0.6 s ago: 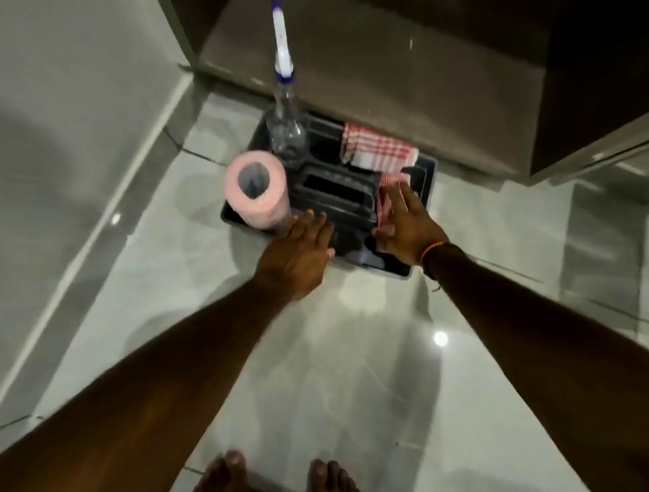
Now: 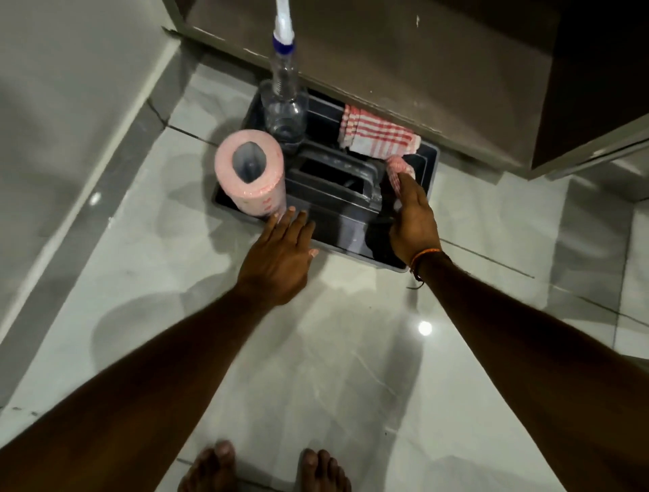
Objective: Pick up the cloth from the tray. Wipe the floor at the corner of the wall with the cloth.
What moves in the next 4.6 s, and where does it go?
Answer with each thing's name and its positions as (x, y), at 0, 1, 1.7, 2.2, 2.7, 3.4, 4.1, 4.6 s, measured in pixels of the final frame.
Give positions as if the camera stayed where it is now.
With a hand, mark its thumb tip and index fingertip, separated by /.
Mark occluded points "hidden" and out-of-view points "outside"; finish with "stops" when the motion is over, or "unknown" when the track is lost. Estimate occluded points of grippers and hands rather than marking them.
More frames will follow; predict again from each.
small red and white checked cloth: (399, 174) (132, 274) (101, 242) (101, 238) (134, 169) (129, 196) (107, 250) (87, 272)
left hand: (312, 249)/(307, 221) (117, 392)/(92, 366) (126, 373)/(94, 349) (123, 373)/(93, 349) (124, 373)/(93, 349) (125, 373)/(93, 348) (124, 373)/(91, 348) (114, 392)/(78, 369)
right hand: (405, 224)/(405, 177) (161, 309)/(124, 278) (127, 269)/(84, 246) (102, 280)/(97, 241) (106, 203)/(135, 166) (112, 234)/(122, 200) (110, 306)/(94, 251) (77, 324)/(83, 272)

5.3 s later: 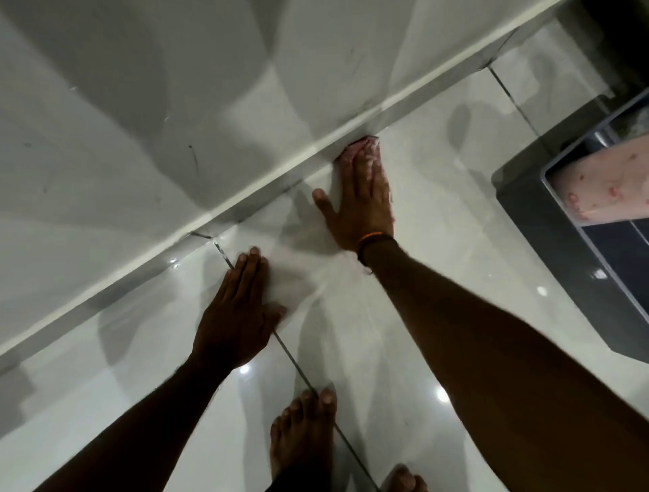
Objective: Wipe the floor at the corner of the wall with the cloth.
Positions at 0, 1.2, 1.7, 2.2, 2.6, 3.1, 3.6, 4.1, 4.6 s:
small red and white checked cloth: (363, 158) (426, 117) (488, 79) (500, 74) (434, 114) (328, 180) (284, 215) (302, 199) (450, 99)
left hand: (280, 305)/(259, 261) (287, 303)/(260, 260) (291, 306)/(261, 262) (293, 299)/(262, 258) (290, 300)/(261, 260) (285, 304)/(261, 260) (288, 311)/(261, 266) (278, 308)/(248, 264) (292, 283)/(256, 247)
right hand: (315, 194)/(350, 156) (369, 162)/(409, 115) (432, 94)/(479, 78) (439, 82)/(490, 68) (395, 167)/(422, 113) (305, 246)/(313, 183) (262, 289)/(268, 217) (281, 244)/(285, 201) (406, 132)/(438, 100)

